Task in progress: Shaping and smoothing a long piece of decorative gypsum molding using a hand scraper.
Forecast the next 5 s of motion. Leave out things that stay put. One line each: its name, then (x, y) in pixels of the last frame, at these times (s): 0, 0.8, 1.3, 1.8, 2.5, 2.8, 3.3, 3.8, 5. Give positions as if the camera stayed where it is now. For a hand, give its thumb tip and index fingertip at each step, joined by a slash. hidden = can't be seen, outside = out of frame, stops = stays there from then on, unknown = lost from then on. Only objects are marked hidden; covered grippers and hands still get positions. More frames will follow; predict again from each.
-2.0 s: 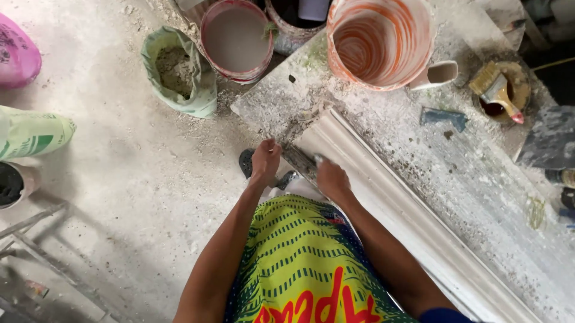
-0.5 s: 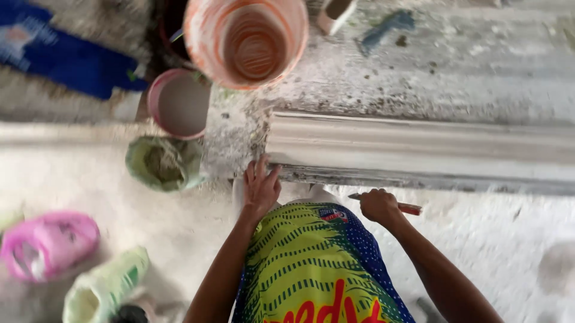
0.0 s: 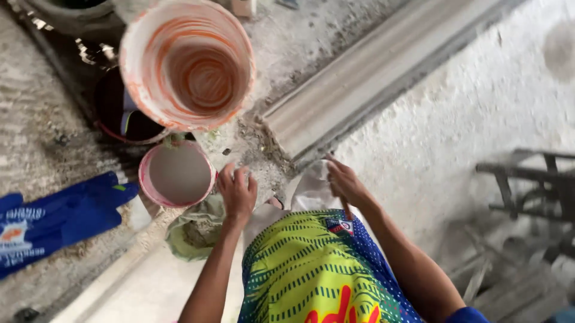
red-handled metal scraper: (340, 190) (326, 145) (283, 177) (292, 173) (306, 160) (412, 79) (397, 87) (334, 144) (396, 94)
left hand: (253, 177)/(246, 170) (305, 128)/(294, 104) (305, 125)/(293, 105) (304, 128)/(294, 105) (320, 113)/(312, 89) (324, 113)/(315, 88) (325, 112)/(316, 88) (325, 111)/(314, 87) (337, 105)/(324, 83)
right hand: (331, 166)/(327, 157) (336, 125)/(331, 126) (300, 154)/(299, 153) (303, 150)/(308, 148) (321, 136)/(324, 135) (419, 59)/(408, 67) (409, 69)/(397, 76) (350, 117)/(347, 117) (414, 71)/(406, 74)

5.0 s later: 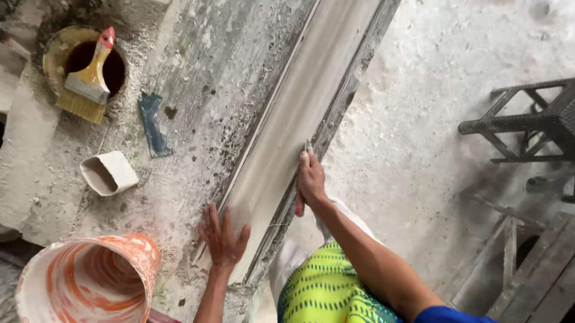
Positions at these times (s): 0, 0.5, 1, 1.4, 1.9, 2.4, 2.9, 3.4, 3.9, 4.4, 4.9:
red-handled metal scraper: (304, 178) (291, 196) (325, 131) (351, 84) (311, 148) (283, 214) (317, 149) outside (367, 34) (342, 101) outside
left hand: (248, 225)/(228, 205) (283, 166)/(269, 143) (280, 165)/(269, 144) (280, 164)/(269, 145) (278, 163)/(269, 144) (277, 163)/(268, 144) (290, 145)/(275, 126) (333, 52)/(320, 34) (333, 57)/(320, 39) (331, 57)/(320, 38) outside
right hand: (308, 151)/(306, 150) (293, 164)/(300, 156) (323, 102)/(323, 111) (344, 65)/(338, 79) (316, 122)/(310, 129) (290, 182)/(293, 176) (318, 118)/(321, 119) outside (374, 6)/(370, 19) (345, 63)/(351, 59) outside

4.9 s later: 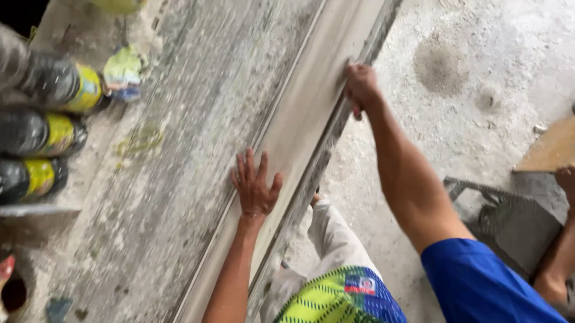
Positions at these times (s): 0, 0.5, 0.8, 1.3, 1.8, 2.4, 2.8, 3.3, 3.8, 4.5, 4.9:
red-handled metal scraper: (354, 90) (306, 187) (367, 63) (337, 124) outside outside (362, 88) (363, 81) (408, 4) (354, 93) outside
left hand: (280, 176)/(265, 154) (300, 141)/(287, 121) (301, 141)/(288, 121) (308, 128)/(291, 109) (361, 13)/outside (360, 12)/(347, 1) (357, 13)/(344, 2) (356, 9)/outside (356, 8)/outside (354, 13)/(344, 2) (362, 10)/outside
right hand: (349, 66)/(344, 76) (315, 146)/(318, 143) (365, 40)/(358, 51) (340, 92)/(336, 98) outside outside (356, 60)/(359, 59) (361, 53)/(362, 57) outside (354, 62)/(355, 65) outside

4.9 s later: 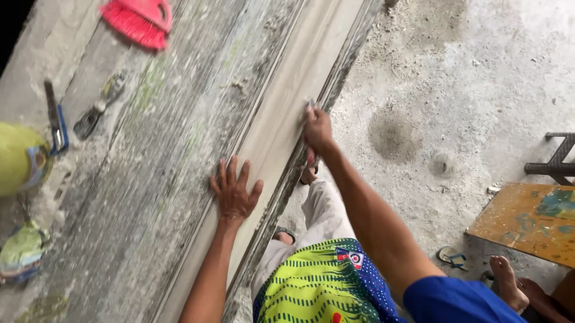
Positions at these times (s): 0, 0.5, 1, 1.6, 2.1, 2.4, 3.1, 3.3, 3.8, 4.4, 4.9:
red-handled metal scraper: (311, 134) outside (337, 76) (314, 127) (368, 12) (361, 32) outside outside outside outside outside
left hand: (262, 180)/(248, 162) (317, 68)/(304, 48) (320, 66)/(308, 46) (312, 62)/(305, 47) (315, 62)/(306, 47) (328, 50)/(313, 36) (329, 45)/(319, 26) stops
right hand: (309, 110)/(304, 118) outside (344, 47)/(341, 55) (318, 93)/(321, 93) outside/(360, 9) (360, 7)/(365, 17) outside outside outside outside outside

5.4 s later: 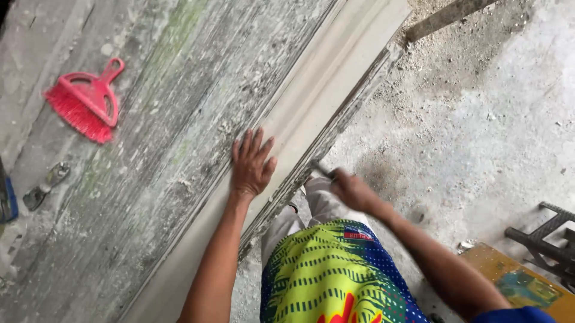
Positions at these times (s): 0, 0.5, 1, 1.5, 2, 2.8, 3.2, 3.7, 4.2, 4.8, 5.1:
red-handled metal scraper: (338, 180) (300, 210) (309, 190) (385, 95) (429, 60) (289, 193) (386, 72) (415, 46) (343, 111) (346, 113) (305, 172)
left hand: (275, 158)/(272, 138) (215, 233)/(202, 221) (221, 248)/(199, 234) (226, 235)/(200, 229) (257, 221)/(236, 232) (267, 232)/(246, 238) (271, 217)/(247, 229) (276, 195)/(258, 213) (274, 210)/(260, 212) (263, 234)/(255, 226) (240, 262)/(235, 250)
right hand: (332, 181)/(331, 176) (276, 223)/(273, 218) (296, 198)/(291, 189) (364, 100)/(370, 93) (414, 67)/(403, 64) (293, 205)/(272, 193) (385, 82)/(371, 72) (402, 61)/(388, 62) (341, 134)/(326, 135) (343, 135)/(331, 132) (292, 198)/(287, 187)

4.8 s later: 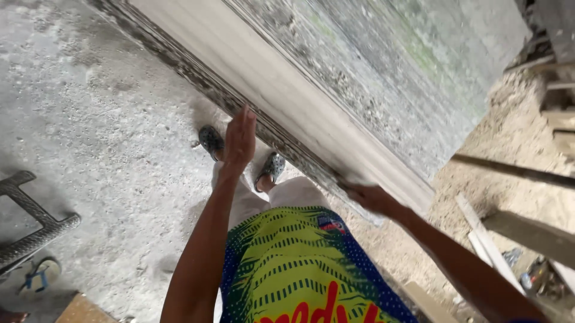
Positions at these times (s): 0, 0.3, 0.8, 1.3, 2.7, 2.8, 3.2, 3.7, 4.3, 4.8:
red-handled metal scraper: (361, 194) (318, 161) (151, 15) (172, 46) outside outside outside outside outside outside
left hand: (252, 115)/(245, 104) (216, 84)/(214, 76) outside outside outside outside outside outside outside outside
right hand: (344, 193)/(336, 181) (290, 148)/(289, 142) outside/(127, 12) (135, 27)/(151, 34) outside outside outside outside outside outside

